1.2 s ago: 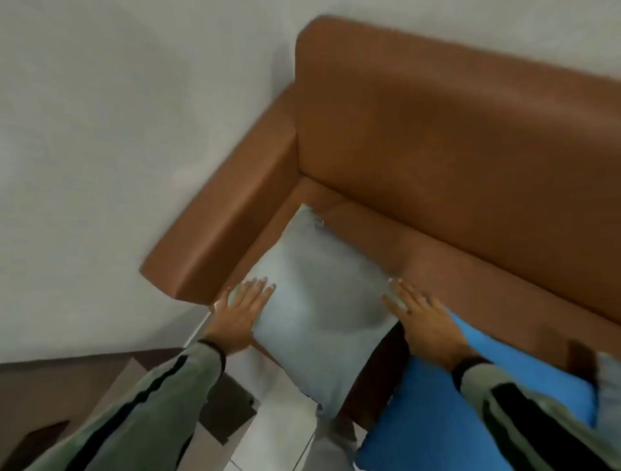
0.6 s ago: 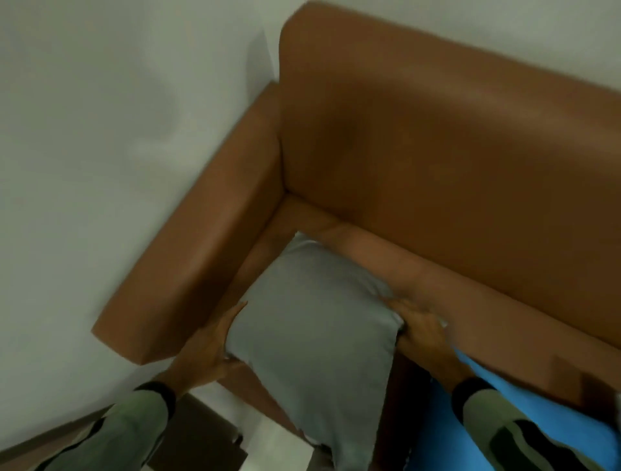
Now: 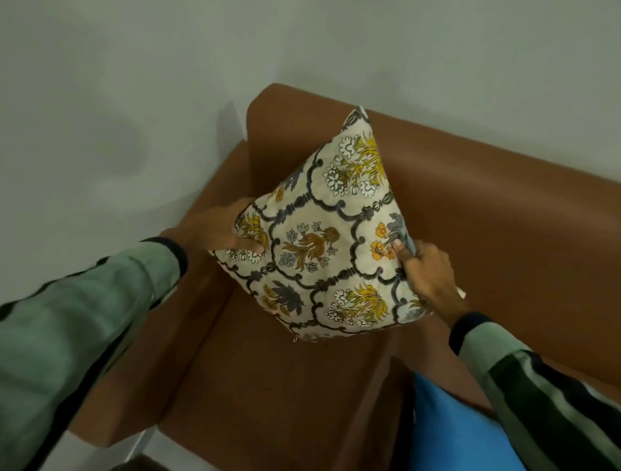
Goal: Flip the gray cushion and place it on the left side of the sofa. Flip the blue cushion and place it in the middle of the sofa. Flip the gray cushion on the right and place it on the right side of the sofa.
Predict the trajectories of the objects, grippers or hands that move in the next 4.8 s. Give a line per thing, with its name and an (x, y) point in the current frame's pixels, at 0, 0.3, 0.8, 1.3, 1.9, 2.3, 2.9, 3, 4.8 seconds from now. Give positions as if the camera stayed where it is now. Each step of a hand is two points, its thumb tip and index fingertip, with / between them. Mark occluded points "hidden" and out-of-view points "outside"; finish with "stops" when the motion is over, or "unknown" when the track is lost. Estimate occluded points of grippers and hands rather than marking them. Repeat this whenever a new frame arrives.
blue cushion with fan-patterned front: (456, 432) (456, 432) (456, 432) (456, 432) (462, 437) (452, 372) (532, 331) (540, 338) outside
left hand: (267, 251)/(263, 200) (267, 257)/(254, 205) (328, 442)/(328, 389) outside (407, 464)/outside (432, 459)/(407, 373) (442, 348)/(414, 304) (444, 346)/(418, 305) outside
right hand: (396, 239)/(400, 260) (393, 244)/(406, 245) (536, 455)/(523, 398) outside outside/(586, 442) (556, 416)/(575, 388) outside outside outside

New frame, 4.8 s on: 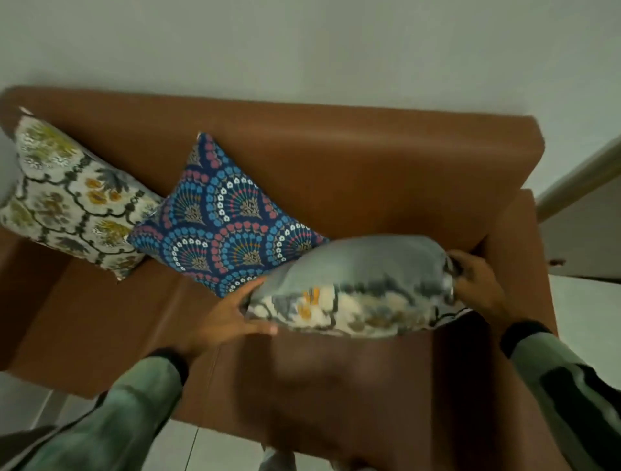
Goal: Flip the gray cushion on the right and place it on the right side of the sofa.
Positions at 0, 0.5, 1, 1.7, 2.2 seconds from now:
blue cushion with fan-patterned front: (221, 225) (221, 225) (220, 210) (213, 220) (204, 225)
gray cushion with cream floral front: (359, 286) (394, 253) (410, 250) stops
left hand: (277, 340)/(276, 285) (326, 265)/(306, 250) (300, 247)/(313, 209) (277, 250)/(292, 234) (212, 256)/(211, 230)
right hand: (435, 271)/(433, 266) (457, 224)/(458, 233) (361, 248)/(368, 217) (359, 263)/(356, 224) (259, 270)/(244, 243)

